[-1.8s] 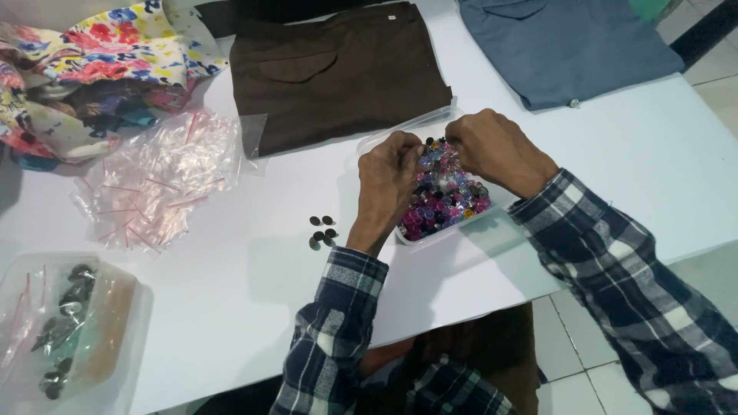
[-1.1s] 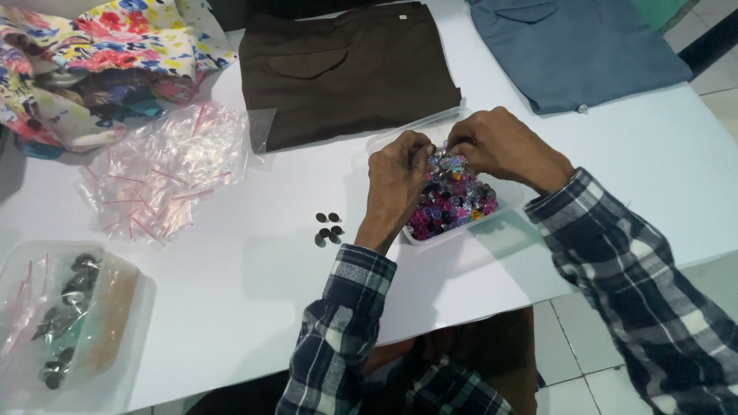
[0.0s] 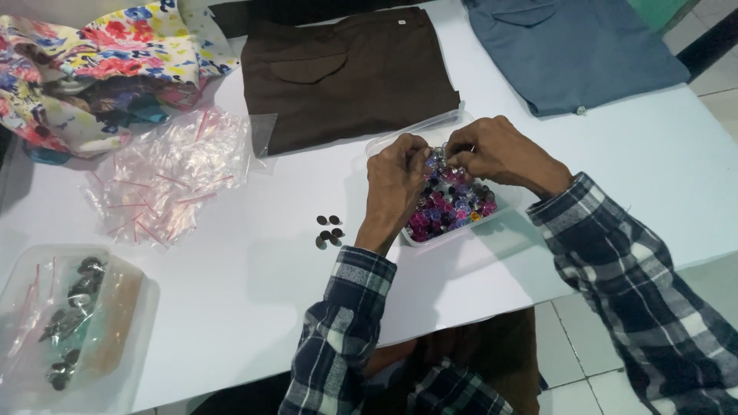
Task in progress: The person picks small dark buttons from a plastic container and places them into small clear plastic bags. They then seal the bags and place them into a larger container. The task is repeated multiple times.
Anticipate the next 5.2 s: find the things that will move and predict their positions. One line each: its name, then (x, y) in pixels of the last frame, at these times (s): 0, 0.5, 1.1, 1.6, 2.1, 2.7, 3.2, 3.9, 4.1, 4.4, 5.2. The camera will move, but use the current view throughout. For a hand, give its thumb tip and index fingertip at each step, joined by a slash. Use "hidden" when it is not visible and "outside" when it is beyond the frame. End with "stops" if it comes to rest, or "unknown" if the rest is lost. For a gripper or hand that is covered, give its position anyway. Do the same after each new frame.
small dark button: hidden hidden (430, 149) (420, 143) (418, 142) (420, 141) hidden hidden hidden hidden (342, 210)
small dark button: hidden hidden hidden hidden hidden hidden hidden hidden (456, 171) (457, 163) (370, 209)
left hand: (425, 152)/(430, 147) (436, 164)/(443, 154) (430, 152)/(435, 134) (419, 144)/(421, 135) (418, 144)/(418, 135) (418, 141)/(419, 133) (432, 164)/(440, 154) (436, 173)/(442, 167) (436, 171)/(442, 165) (435, 169)/(443, 161) (340, 220)/(338, 209)
right hand: (452, 161)/(445, 160) (447, 159)/(436, 152) (457, 162)/(448, 138) (463, 142)/(451, 126) (437, 164)/(437, 161) (447, 139)/(436, 130) (482, 187)/(467, 186) (468, 166)/(465, 166) (465, 169)/(455, 168) (470, 162)/(459, 161) (385, 214)/(375, 196)

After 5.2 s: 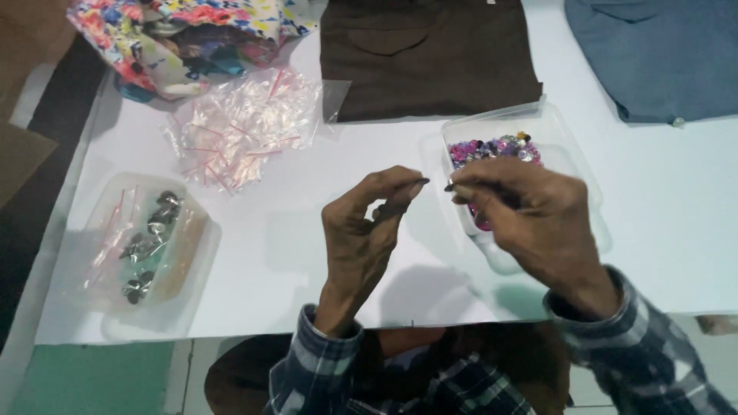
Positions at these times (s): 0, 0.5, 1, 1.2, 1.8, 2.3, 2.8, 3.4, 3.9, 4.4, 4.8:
small clear zip bag: hidden hidden hidden hidden hidden hidden (244, 135) (286, 196) (307, 198) (320, 209) (326, 200)
small dark button: (423, 181) (369, 234) (373, 228) (369, 236) stops
small dark button: (450, 186) (391, 233) (386, 230) (383, 237) stops
left hand: (419, 191)/(420, 179) (366, 237)/(368, 232) (373, 233)/(373, 225) (375, 236)/(371, 224) (228, 210)/(226, 186) (244, 206)/(240, 185) (224, 188)/(217, 171) (290, 198)/(280, 189) (307, 204)/(299, 213) (320, 205)/(310, 194) (318, 204)/(317, 198)
right hand: (464, 193)/(457, 173) (401, 233)/(397, 229) (395, 233)/(393, 225) (396, 232)/(397, 221) (250, 185)/(242, 175) (257, 164)/(255, 161) (247, 117)/(236, 114) (292, 207)/(291, 191) (313, 203)/(315, 195) (328, 203)/(317, 197) (341, 197)/(340, 199)

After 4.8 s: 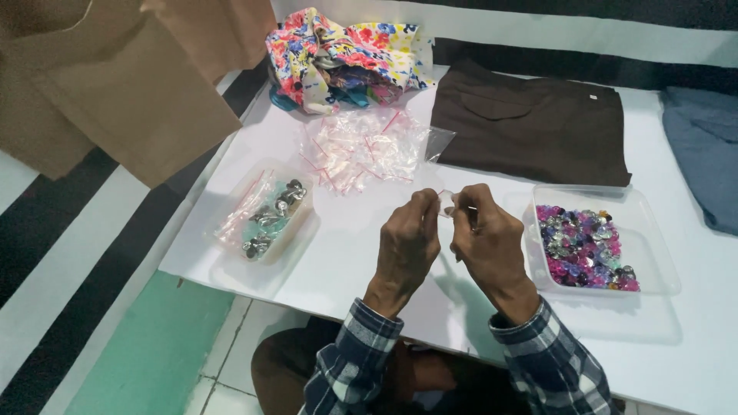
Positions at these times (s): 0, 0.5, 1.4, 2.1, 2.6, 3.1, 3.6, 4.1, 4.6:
small clear zip bag: (446, 205) (452, 220) (440, 216) (437, 215) (449, 217) (454, 225) (439, 218) (437, 219) (451, 218)
small dark button: (465, 226) (465, 226) (465, 226) (465, 226) (465, 226) (465, 226) (465, 226) (465, 216) (462, 209)
left hand: (437, 207)/(440, 201) (431, 226)/(450, 222) (424, 214)/(428, 216) (425, 215)/(430, 213) (437, 218)/(449, 216) (445, 221)/(455, 222) (429, 214)/(433, 219) (426, 216)/(431, 220) (443, 209)/(448, 213)
right hand: (458, 206)/(461, 207) (478, 229)/(459, 221) (492, 221)/(481, 204) (479, 252)/(469, 242) (472, 218)/(460, 210) (473, 206)/(464, 190) (476, 231)/(466, 223) (476, 217)/(468, 212) (480, 204)/(468, 199)

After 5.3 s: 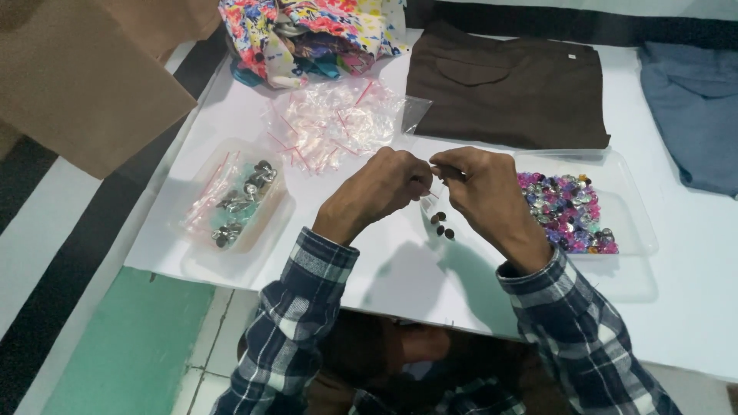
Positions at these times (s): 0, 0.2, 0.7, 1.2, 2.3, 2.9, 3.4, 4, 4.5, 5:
small clear zip bag: (431, 195) (430, 195) (431, 193) (404, 191) (427, 194) (402, 184) (411, 188) (421, 196) (430, 189) (427, 202)
small dark button: (441, 216) (441, 216) (441, 216) (438, 211) (436, 175) hidden hidden hidden hidden hidden
small dark button: (441, 229) (441, 229) (441, 229) (441, 229) (441, 229) (441, 229) (442, 228) (429, 179) hidden hidden
left hand: (421, 188)/(427, 188) (421, 189)/(426, 189) (422, 187)/(430, 188) (392, 186)/(395, 192) (417, 192)/(425, 190) (392, 182)/(396, 185) (400, 187)/(405, 191) (412, 190)/(422, 189) (423, 187)/(430, 185) (432, 202)/(432, 149)
right hand: (442, 169)/(430, 156) (444, 173)/(430, 159) (449, 177)/(445, 156) (439, 220)/(434, 210) (438, 181)/(429, 162) (446, 227)/(443, 214) (441, 233)/(437, 220) (432, 185)/(428, 169) (438, 200)/(445, 187) (451, 198)/(446, 192)

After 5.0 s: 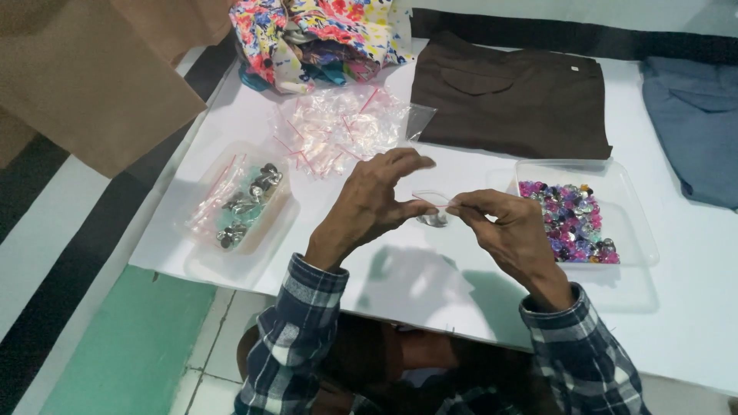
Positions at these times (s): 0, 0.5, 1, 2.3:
small clear zip bag: (432, 211) (419, 225) (300, 186) (267, 175)
left hand: (437, 211)/(438, 159) (427, 215)/(422, 213) (272, 165)/(271, 159) (264, 170)/(260, 156)
right hand: (456, 207)/(451, 201) (439, 217)/(437, 207) (309, 204)/(309, 184) (296, 205)/(296, 172)

